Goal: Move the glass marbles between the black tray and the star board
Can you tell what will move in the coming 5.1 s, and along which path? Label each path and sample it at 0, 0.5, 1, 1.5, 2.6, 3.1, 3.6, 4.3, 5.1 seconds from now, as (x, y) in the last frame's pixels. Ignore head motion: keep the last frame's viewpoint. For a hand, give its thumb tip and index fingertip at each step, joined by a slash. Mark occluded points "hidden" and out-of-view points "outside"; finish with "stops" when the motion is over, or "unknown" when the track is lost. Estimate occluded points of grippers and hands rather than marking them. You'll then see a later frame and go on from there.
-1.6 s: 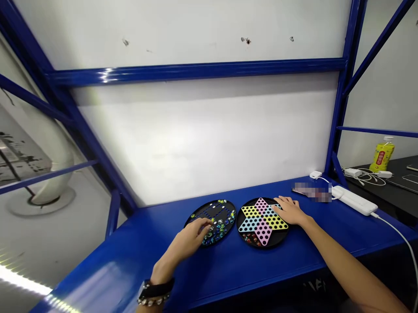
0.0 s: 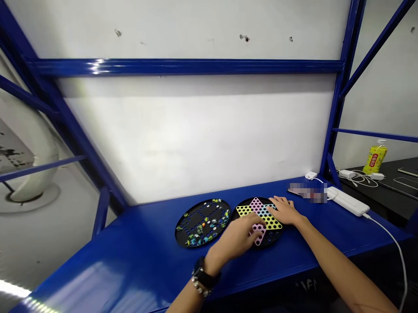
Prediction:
bunch of dark blue glass marbles: (256, 233) (272, 237) stops
bunch of light blue glass marbles: hidden hidden hidden hidden hidden hidden (205, 238) (207, 234) (209, 223)
left hand: (262, 233)/(268, 229) (193, 242)/(204, 234) (199, 240)/(203, 237) (220, 229)/(222, 227) (240, 215)/(245, 214) (218, 226)/(221, 222) (268, 237)/(269, 236) (206, 236)/(211, 229) (211, 220)/(212, 220)

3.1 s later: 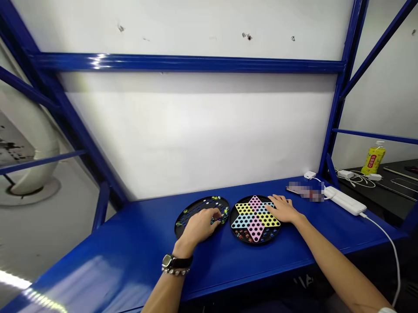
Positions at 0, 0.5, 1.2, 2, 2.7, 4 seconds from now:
bunch of light blue glass marbles: hidden (204, 234) (206, 230) (208, 220) hidden hidden
left hand: (217, 223)/(220, 219) (266, 234)/(267, 233) (205, 232)/(210, 226) (210, 217)/(211, 217) (213, 220)/(215, 220) (227, 215)/(229, 214)

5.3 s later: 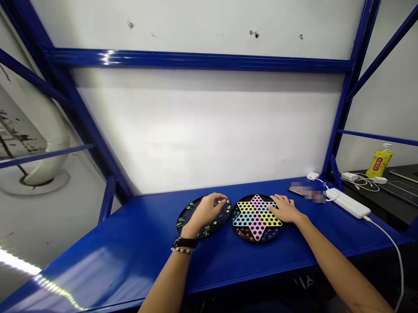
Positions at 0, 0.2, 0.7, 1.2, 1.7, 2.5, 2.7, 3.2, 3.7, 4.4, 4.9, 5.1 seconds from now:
bunch of light blue glass marbles: hidden hidden (196, 232) (196, 226) (234, 212) stops
left hand: (225, 201)/(227, 201) (208, 202)/(209, 202) (192, 237)/(195, 234) (198, 225)/(197, 223) (232, 213)/(236, 211) (233, 215)/(238, 217) (233, 214)/(239, 214) (221, 202)/(222, 194) (227, 202)/(228, 201) (235, 196)/(234, 197) (242, 190)/(243, 191) (222, 192)/(221, 194)

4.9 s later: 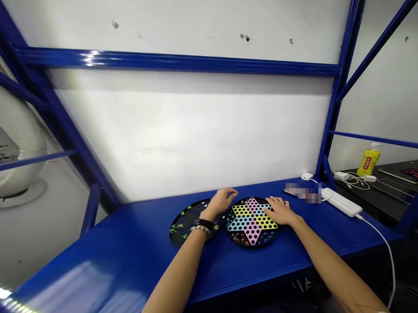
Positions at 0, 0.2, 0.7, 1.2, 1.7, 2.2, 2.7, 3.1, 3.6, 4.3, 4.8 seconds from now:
left hand: (237, 194)/(238, 194) (216, 197)/(215, 199) (202, 220)/(202, 218) (195, 240)/(196, 236) (207, 226)/(210, 224) (239, 197)/(240, 196) (227, 195)/(229, 196) (242, 208)/(249, 203) (243, 210)/(246, 200) (246, 212)/(249, 202) (181, 219)/(178, 218)

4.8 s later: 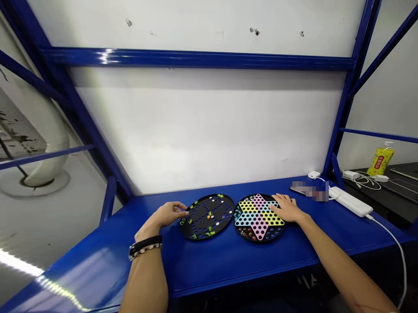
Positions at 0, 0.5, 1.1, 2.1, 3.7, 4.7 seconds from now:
bunch of yellow glass marbles: (195, 236) (195, 236) (196, 231) hidden (251, 224) (254, 228)
left hand: (190, 211)/(187, 210) (199, 226)/(197, 223) (198, 238)/(194, 238) (211, 236)/(214, 234) (244, 213)/(246, 211) (244, 217)/(247, 213)
right hand: (270, 204)/(272, 196) (270, 204)/(272, 196) (270, 204)/(272, 196) (270, 204)/(272, 196) (253, 210)/(256, 218) (247, 211)/(251, 223)

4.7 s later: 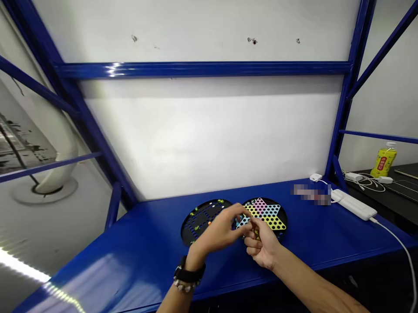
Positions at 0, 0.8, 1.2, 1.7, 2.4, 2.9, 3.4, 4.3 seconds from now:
bunch of yellow glass marbles: (256, 232) (260, 224) (260, 225) (260, 224) (259, 223) (259, 223) (259, 224) (258, 229)
small bunch of yellow glass marbles: (195, 210) (195, 210) (201, 206) hidden hidden hidden hidden (262, 222)
left hand: (246, 221)/(248, 217) (193, 213)/(194, 210) (200, 209)/(201, 206) (200, 204)/(199, 207) (222, 200)/(221, 199) (226, 202)/(225, 203) (234, 205)/(231, 207) (258, 224)/(262, 226)
right hand: (248, 215)/(252, 227) (256, 207)/(255, 218) (255, 208)/(255, 218) (255, 206)/(255, 218) (255, 205)/(255, 217) (256, 205)/(252, 217) (256, 206)/(249, 218) (251, 214)/(252, 221)

